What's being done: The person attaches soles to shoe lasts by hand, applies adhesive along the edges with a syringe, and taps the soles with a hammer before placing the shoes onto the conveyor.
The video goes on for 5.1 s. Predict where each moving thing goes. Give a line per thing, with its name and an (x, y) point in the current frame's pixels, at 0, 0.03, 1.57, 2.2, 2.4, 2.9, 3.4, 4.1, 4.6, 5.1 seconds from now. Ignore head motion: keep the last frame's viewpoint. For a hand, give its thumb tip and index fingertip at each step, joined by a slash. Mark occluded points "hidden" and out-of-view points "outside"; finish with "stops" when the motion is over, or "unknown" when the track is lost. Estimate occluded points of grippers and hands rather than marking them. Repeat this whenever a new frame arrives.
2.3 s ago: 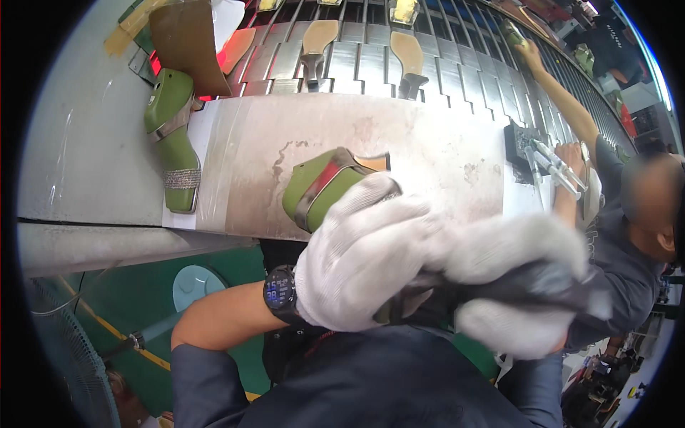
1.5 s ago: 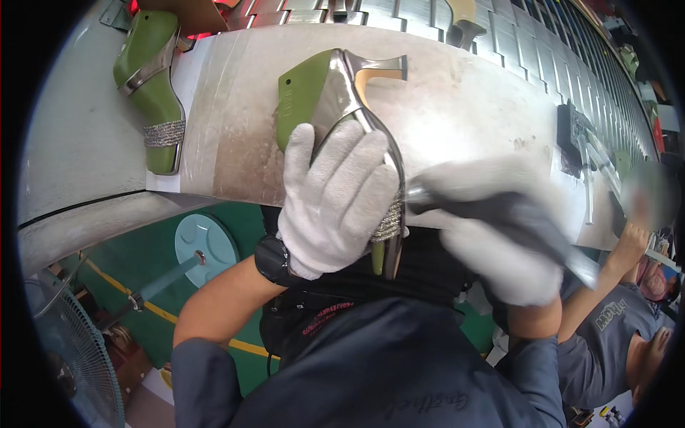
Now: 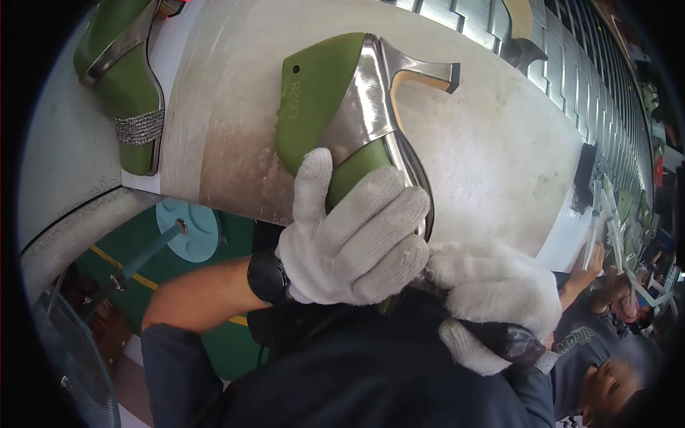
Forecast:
cobbler's hammer: (498, 334) (498, 338) (530, 174) (523, 113) (523, 128) (501, 128) (540, 303) (513, 203) (512, 158) (512, 158)
left hand: (403, 232)/(413, 238) (403, 233)/(413, 239) (417, 254)/(433, 245) (415, 245)/(440, 255) (412, 246)/(437, 246) (393, 226)/(407, 214) (369, 214)/(442, 198) (370, 199)/(451, 178) (379, 216)/(453, 184) (401, 212)/(458, 184)
right hand: (442, 311)/(449, 303) (442, 310)/(452, 305) (485, 177)/(479, 135) (468, 113)/(460, 81) (474, 132)/(463, 104) (459, 131)/(446, 115) (531, 333)/(532, 275) (516, 191)/(523, 166) (454, 255)/(447, 253) (449, 285)/(443, 268)

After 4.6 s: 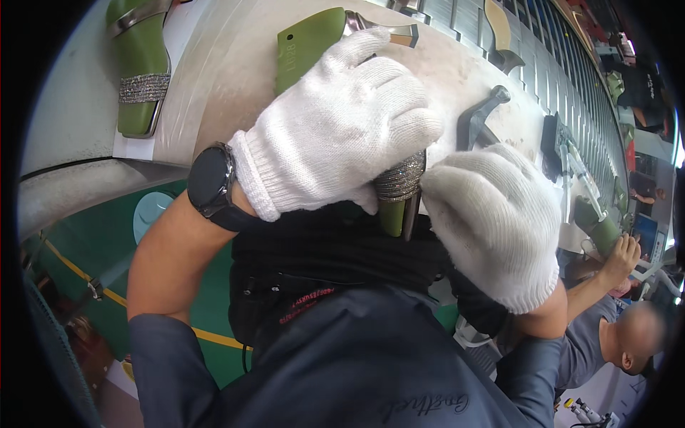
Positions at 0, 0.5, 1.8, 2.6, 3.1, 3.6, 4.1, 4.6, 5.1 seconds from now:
heeled sandal on green last: (355, 107) (357, 109) (361, 99) (387, 100) (354, 113) (353, 109) (370, 162) (378, 172) (373, 174)
left hand: (366, 177)/(432, 126) (386, 170)/(436, 125) (382, 154)/(425, 121) (363, 123)/(317, 28) (366, 152)/(392, 87) (344, 145)/(368, 67) (380, 193)/(360, 114) (369, 204)/(372, 116) (365, 204)/(372, 114)
right hand: (443, 192)/(437, 179) (443, 220)/(436, 194) (424, 205)/(433, 196) (495, 127)/(503, 118) (477, 135)/(499, 113) stops

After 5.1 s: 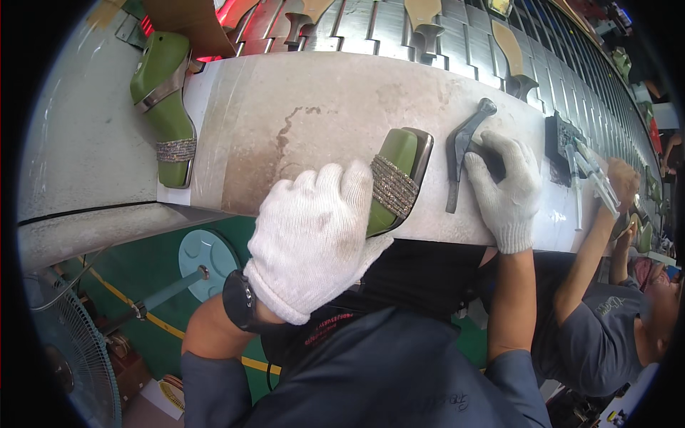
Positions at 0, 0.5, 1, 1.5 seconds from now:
heeled sandal on green last: (369, 209) (339, 21) outside outside
left hand: (372, 234)/(363, 159) (386, 17)/outside (396, 3)/outside (397, 100)/(395, 60)
right hand: (473, 153)/(488, 135) (469, 154)/(483, 135) (466, 156)/(485, 140) (490, 50)/(490, 43)

